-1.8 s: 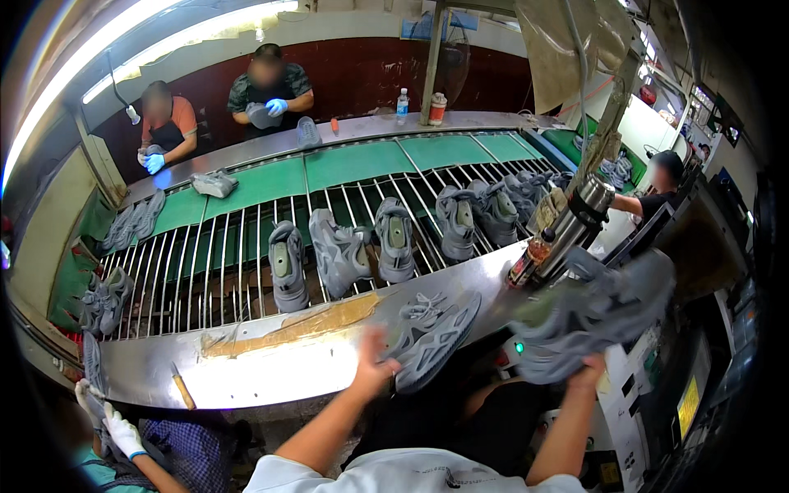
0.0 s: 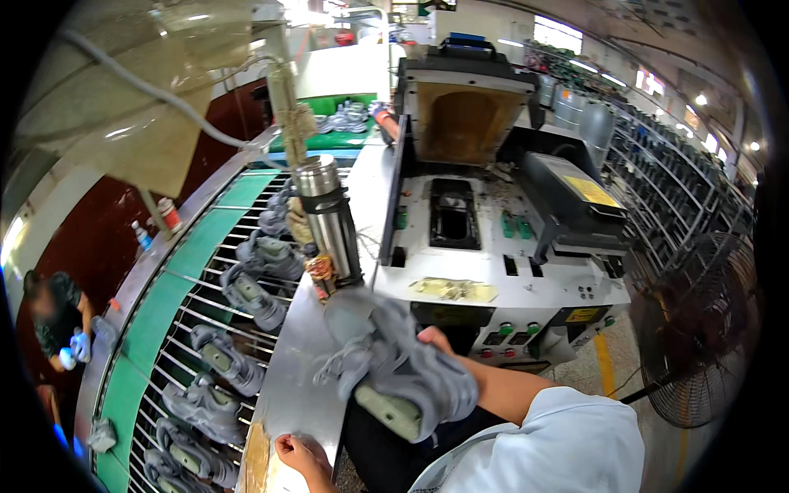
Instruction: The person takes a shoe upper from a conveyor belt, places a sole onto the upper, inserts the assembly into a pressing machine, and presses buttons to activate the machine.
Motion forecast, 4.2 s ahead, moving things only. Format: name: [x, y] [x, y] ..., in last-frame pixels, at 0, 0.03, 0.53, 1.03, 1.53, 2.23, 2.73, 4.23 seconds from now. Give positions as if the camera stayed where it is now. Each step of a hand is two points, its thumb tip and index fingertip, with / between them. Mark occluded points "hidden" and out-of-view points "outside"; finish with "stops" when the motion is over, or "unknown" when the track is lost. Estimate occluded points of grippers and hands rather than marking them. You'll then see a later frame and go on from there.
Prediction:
grey sneaker with green last: [397, 364] [409, 350] [472, 191] [448, 206] [468, 197] [482, 201] [482, 201] hidden
grey sneaker with green last: hidden hidden hidden [570, 218] [570, 218] [570, 218] [564, 218] outside
left hand: [290, 440]/[287, 438] [294, 436]/[291, 434] [297, 434]/[294, 434] [295, 438]/[291, 440] [285, 430]/[283, 429] [349, 369]/[338, 370] [313, 438]/[304, 433] outside
right hand: [418, 336]/[386, 344] [433, 322]/[397, 329] [466, 170]/[484, 158] [434, 194]/[455, 188] [449, 240]/[456, 211] [541, 223]/[545, 214] [561, 214]/[574, 203] [428, 427]/[414, 421]

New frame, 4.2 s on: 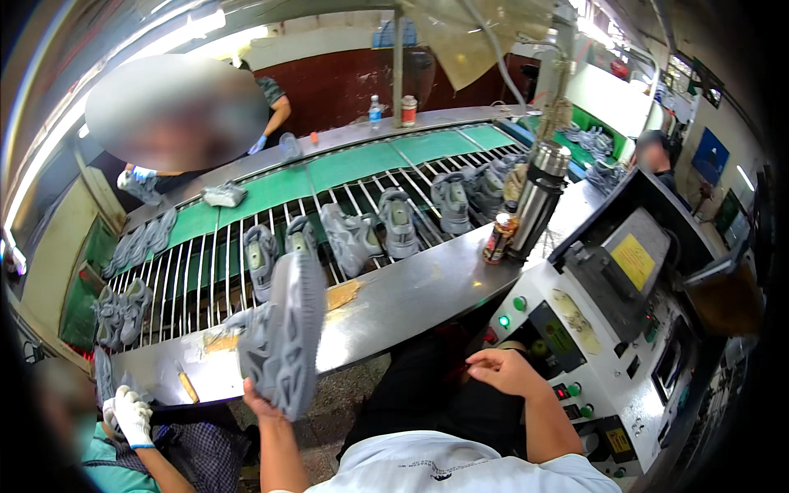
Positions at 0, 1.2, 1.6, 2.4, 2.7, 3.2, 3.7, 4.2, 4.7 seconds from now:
grey sneaker with green last: [286, 335] [223, 295] [226, 282] [238, 272] stops
grey sneaker with green last: [349, 238] [349, 238] [349, 238] [349, 230] [348, 220] [334, 212] [339, 217] [349, 229] [357, 229]
left hand: [246, 379]/[262, 354] [218, 303]/[204, 309] [220, 293]/[210, 298] [380, 259]/[368, 228] [367, 224]/[357, 207] [336, 189]/[332, 183] [334, 196]/[330, 192] [349, 232]/[342, 219] [358, 244]/[351, 226]
right hand: [474, 374]/[470, 364] [500, 352]/[508, 371] [493, 353]/[501, 370] [501, 360]/[507, 380] stops

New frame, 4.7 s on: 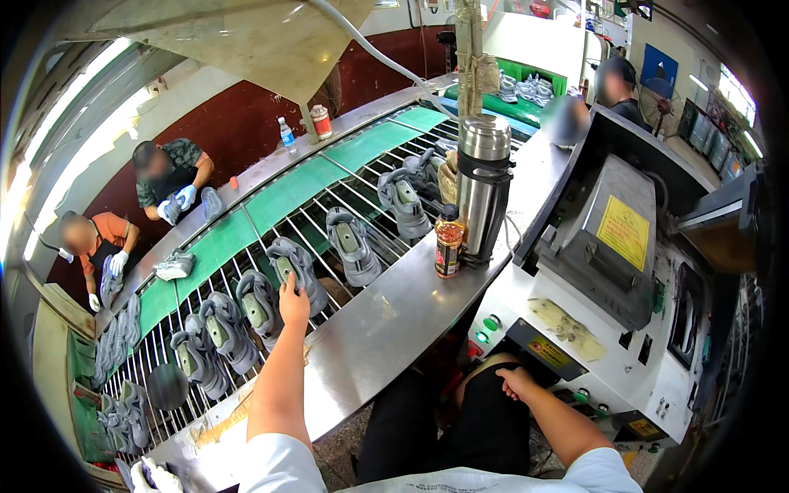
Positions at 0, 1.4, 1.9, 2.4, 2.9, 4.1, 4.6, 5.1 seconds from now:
grey sneaker with green last: hidden [629, 221] [540, 290] [206, 454] [190, 424] [181, 374] stops
grey sneaker with green last: [297, 275] [322, 256] stops
left hand: [303, 290]/[290, 273] [344, 364]/[345, 363] [406, 397]/[406, 373] [218, 484]/[208, 472] [203, 443]/[192, 448] [190, 386]/[181, 396] [164, 396]/[165, 391] [165, 371]/[158, 356]
right hand: [498, 373]/[505, 390] [613, 234]/[654, 226] [530, 353]/[546, 310] [316, 469]/[290, 449] [343, 391]/[342, 385] [278, 417]/[280, 413] [276, 420]/[279, 416] [272, 424]/[277, 421]

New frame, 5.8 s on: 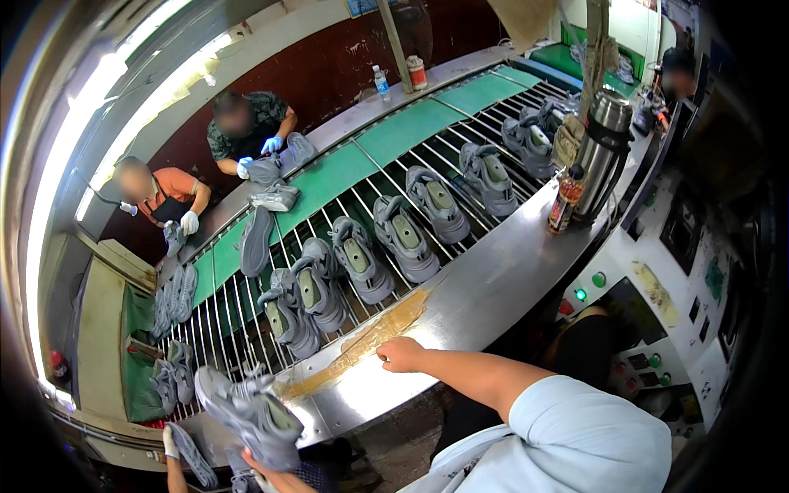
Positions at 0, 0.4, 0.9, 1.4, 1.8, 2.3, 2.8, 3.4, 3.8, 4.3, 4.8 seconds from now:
grey sneaker with green last: [250, 417] [361, 387] [666, 329] hidden [739, 299] [737, 297] [743, 303] [743, 303] hidden hidden hidden
grey sneaker with green last: [255, 240] [255, 240] [255, 240] [255, 240] [255, 240] [255, 240] [255, 240] [255, 240] [255, 240] [255, 240] [294, 212]
left hand: [239, 440]/[249, 422] [363, 401]/[381, 383] [556, 309]/[552, 308] [473, 293]/[470, 292] [475, 295]/[474, 299] [469, 289]/[472, 289] [606, 334]/[605, 336] [628, 353]/[626, 357] [477, 265]/[482, 267] [280, 241]/[282, 244] [296, 224]/[277, 222]
right hand: [386, 363]/[387, 358] [454, 378]/[435, 355] [670, 341]/[658, 319] unknown

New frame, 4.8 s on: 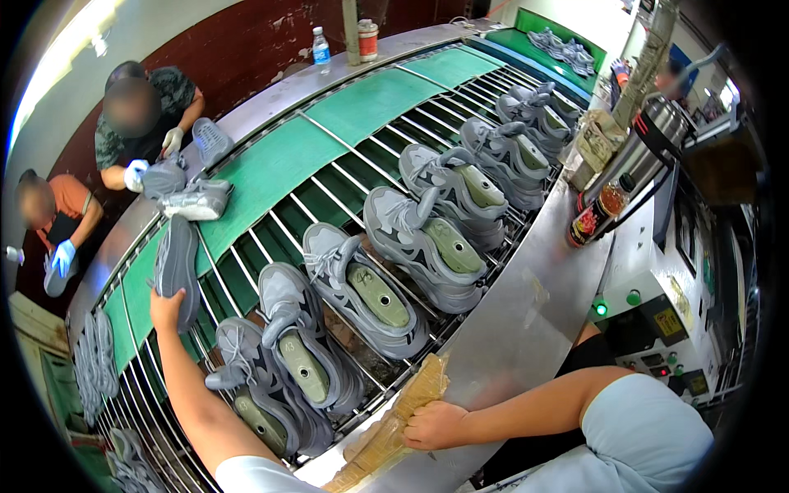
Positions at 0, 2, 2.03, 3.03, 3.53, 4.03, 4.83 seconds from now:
grey sneaker with green last: [265, 388] [265, 388] [265, 388] [265, 388] [265, 388] [265, 388] [294, 379]
grey sneaker with green last: [308, 338] [308, 338] [308, 338] [308, 338] [308, 338] [319, 311] [380, 321]
grey sneaker with green last: [175, 271] [713, 261] [717, 253] [704, 225] [704, 225] hidden hidden
left hand: [182, 289]/[156, 286] [500, 372]/[501, 378] [498, 372]/[499, 377] [561, 338]/[555, 330] [576, 337]/[574, 329] [341, 330]/[289, 320] [345, 362]/[301, 369]
right hand: [410, 440]/[420, 436] [723, 266]/[725, 249] [724, 253]/[725, 239] [689, 322]/[692, 319] [628, 395]/[627, 395] [594, 382]/[601, 384] [594, 381]/[601, 383]

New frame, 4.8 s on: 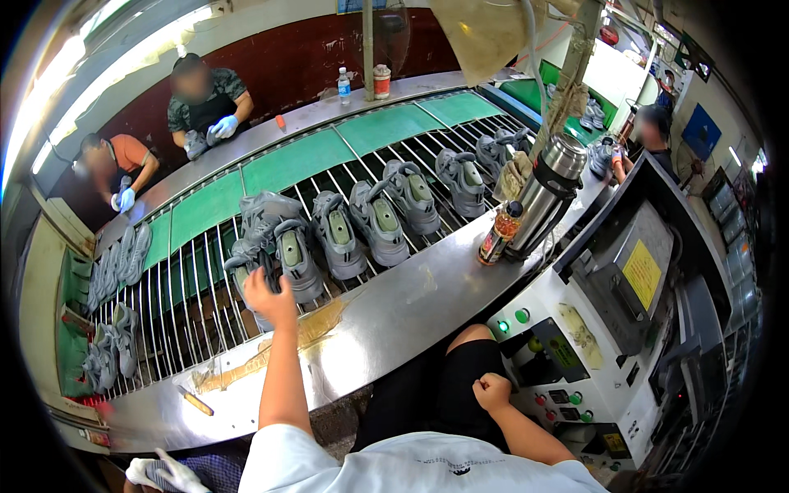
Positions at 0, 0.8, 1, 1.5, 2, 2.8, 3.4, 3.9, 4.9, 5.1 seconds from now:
grey sneaker with green last: [253, 279] [266, 278] stops
grey sneaker with green last: hidden hidden hidden [677, 356] [677, 356] [677, 356] [675, 345] [662, 408] [224, 296] [234, 290]
grey sneaker with green last: [268, 213] [268, 213] [268, 213] [316, 174] [453, 344] [477, 351] [458, 341] [458, 341] [453, 336] [453, 346]
left hand: [283, 278]/[257, 270] [251, 247]/[240, 227] [262, 218]/[269, 189] [251, 191]/[235, 176] [285, 311]/[262, 268] [427, 311]/[414, 292] [358, 370]/[358, 368] [474, 401]/[483, 388] [212, 296]/[205, 283] [222, 284]/[212, 272]
right hand: [478, 381]/[485, 387] [469, 384]/[476, 388] [467, 384]/[475, 389] [461, 381]/[468, 386] [429, 345]/[402, 348] [543, 369]/[543, 368] [677, 345]/[695, 346] [635, 430]/[652, 418] [470, 333]/[468, 308] [470, 342]/[472, 315]

